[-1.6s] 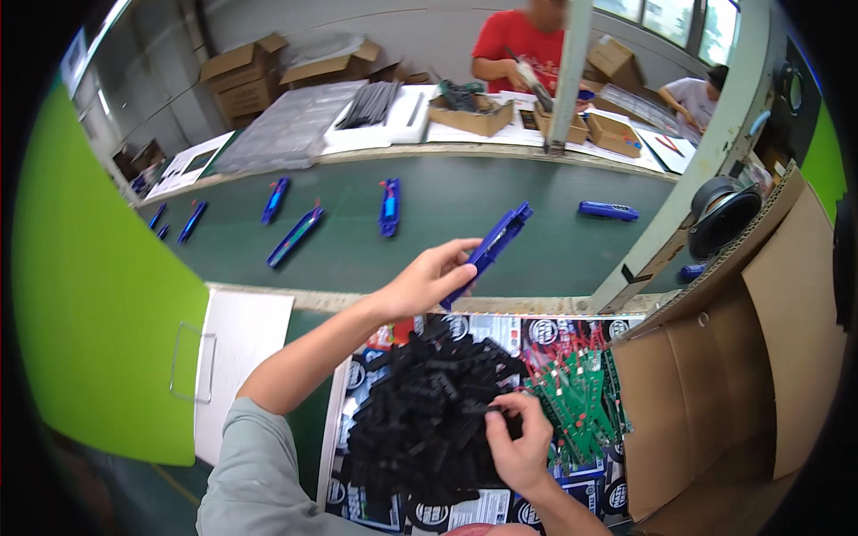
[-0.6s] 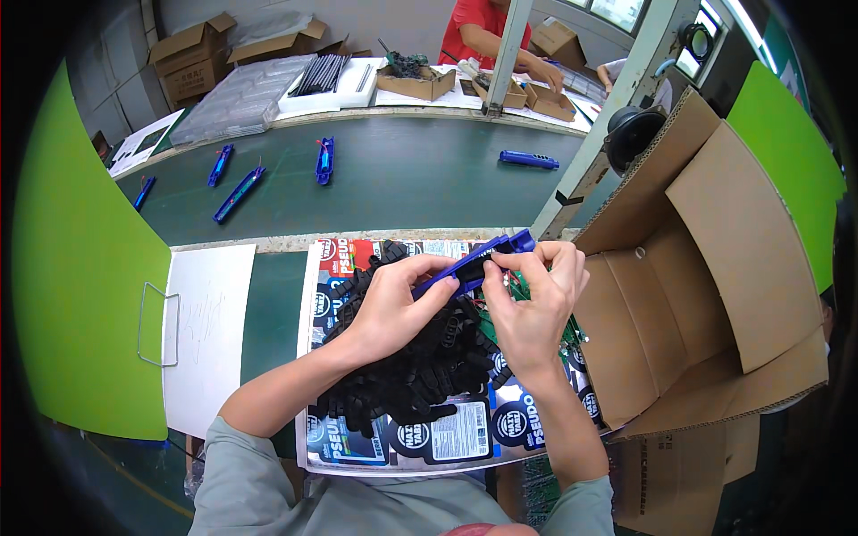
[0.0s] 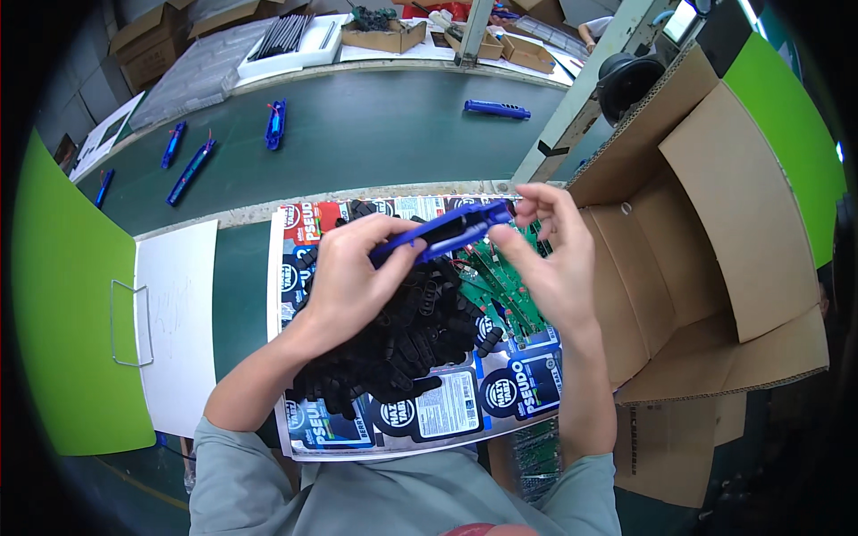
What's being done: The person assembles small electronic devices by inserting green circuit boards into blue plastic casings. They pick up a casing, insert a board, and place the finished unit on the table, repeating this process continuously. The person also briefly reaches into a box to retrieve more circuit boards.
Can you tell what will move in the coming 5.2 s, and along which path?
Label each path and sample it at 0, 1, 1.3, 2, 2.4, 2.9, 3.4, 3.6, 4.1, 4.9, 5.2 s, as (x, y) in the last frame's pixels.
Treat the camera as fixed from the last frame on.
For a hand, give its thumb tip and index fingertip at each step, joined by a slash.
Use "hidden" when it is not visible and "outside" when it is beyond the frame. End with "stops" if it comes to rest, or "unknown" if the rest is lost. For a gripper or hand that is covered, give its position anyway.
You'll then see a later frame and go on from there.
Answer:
blue plastic casing: (445, 232) (408, 221) (403, 218) (396, 216) (396, 216) (395, 231) (414, 222) (416, 227) (415, 222) (366, 157) (410, 134)
green circuit board with wires: hidden hidden (503, 244) (412, 264) (382, 248) (392, 239) (412, 221) (413, 227) (411, 222) (366, 154) (411, 127)
black button insert: (445, 230) (418, 222) (419, 218) (427, 197) (431, 200) (431, 203) hidden hidden hidden hidden hidden
left hand: (413, 245)/(411, 231) (401, 240)/(404, 233) (403, 238)/(405, 232) (388, 223)/(412, 201) (393, 228)/(418, 200) (400, 235)/(427, 213) (415, 257)/(424, 218) (412, 258)/(423, 222) (406, 253)/(416, 216) (349, 178)/(354, 163) (396, 146)/(394, 135)
right hand: (494, 236)/(519, 200) (501, 263)/(517, 247) (502, 256)/(513, 229) (490, 236)/(510, 208) (456, 225)/(471, 195) (450, 218)/(457, 188) (447, 215)/(484, 167) (441, 214)/(466, 175) (439, 212)/(460, 177) (420, 308)/(423, 295) (437, 289)/(436, 263)

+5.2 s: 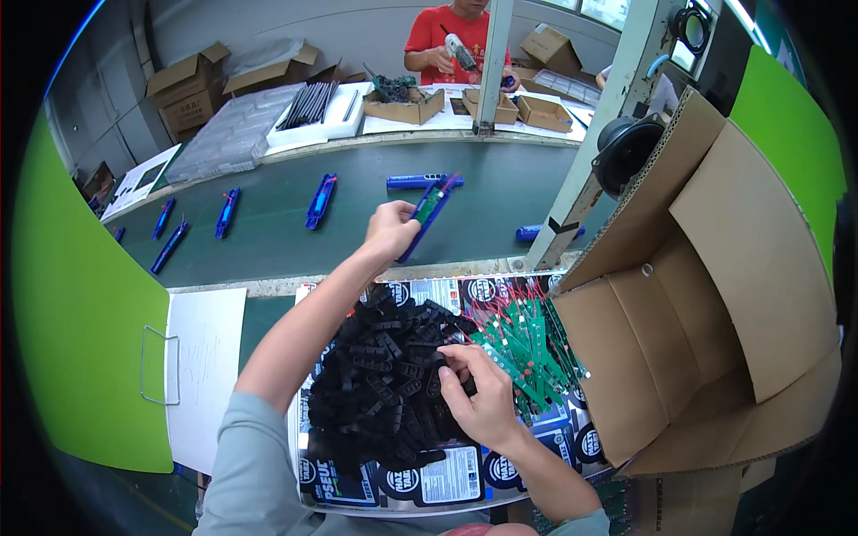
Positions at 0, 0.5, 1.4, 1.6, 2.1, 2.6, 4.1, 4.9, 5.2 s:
blue plastic casing: (425, 217) (473, 221) (440, 230) stops
blue plastic casing: (416, 181) (416, 181) (407, 175) (406, 172) (392, 410) (369, 516) (166, 412) (200, 406) (231, 409)
green circuit board with wires: (426, 210) (475, 215) (442, 227) stops
green circuit board with wires: hidden hidden hidden hidden hidden hidden (447, 345) (410, 343) (419, 336)
black button insert: hidden hidden (455, 365) (462, 351) (475, 331) (469, 340) (416, 297) (422, 309) hidden
left hand: (415, 226)/(414, 214) (461, 225)/(459, 212) (393, 198)/(390, 182) (387, 193)/(387, 184) (430, 334)/(444, 312) (450, 356)/(453, 341) (386, 314)/(408, 293) (394, 325)/(417, 301) (399, 331)/(422, 309)
right hand: (444, 372)/(443, 348) (446, 377)/(452, 352) (459, 369)/(470, 354) (470, 356)/(481, 341) (494, 333)/(503, 320) (483, 340)/(497, 337) (488, 322)/(502, 289) (437, 325)/(441, 298) (437, 326)/(442, 298)

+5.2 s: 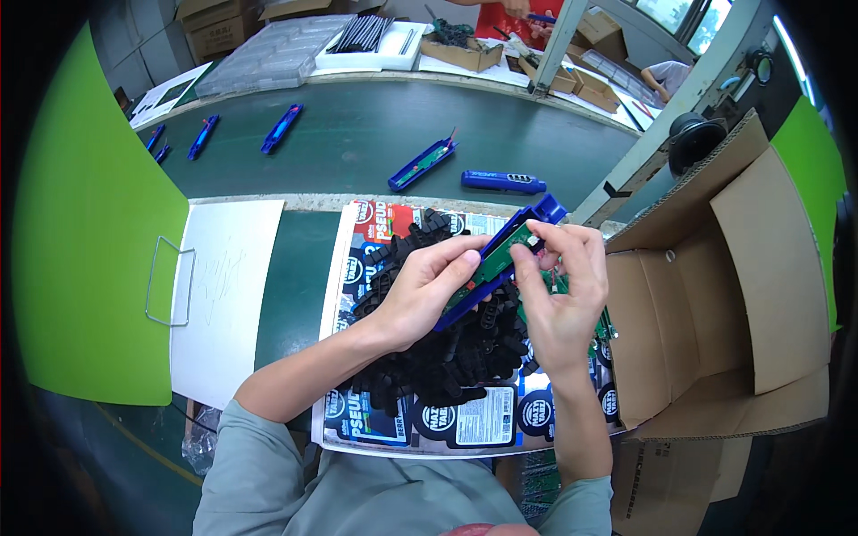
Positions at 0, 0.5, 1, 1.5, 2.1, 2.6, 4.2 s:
blue plastic casing: (499, 261) (506, 253) (473, 206) (452, 188) (553, 167) (564, 173) (548, 168)
blue plastic casing: (503, 181) (503, 181) (503, 181) (503, 181) (503, 181) (503, 181) (518, 258)
green circuit board with wires: (496, 261) (503, 251) (470, 205) (453, 186) (557, 163) (567, 170) (550, 167)
left hand: (477, 254)/(494, 238) (483, 273)/(492, 241) (448, 231)/(456, 199) (430, 203)/(438, 178) (547, 166)/(545, 158) (556, 177)/(554, 169) (494, 258)/(504, 247)
right hand: (519, 253)/(532, 226) (513, 244)/(561, 205) (502, 282)/(507, 263) (490, 290)/(491, 276) (490, 302)/(494, 280) (483, 308)/(489, 284) (556, 266)/(568, 249)

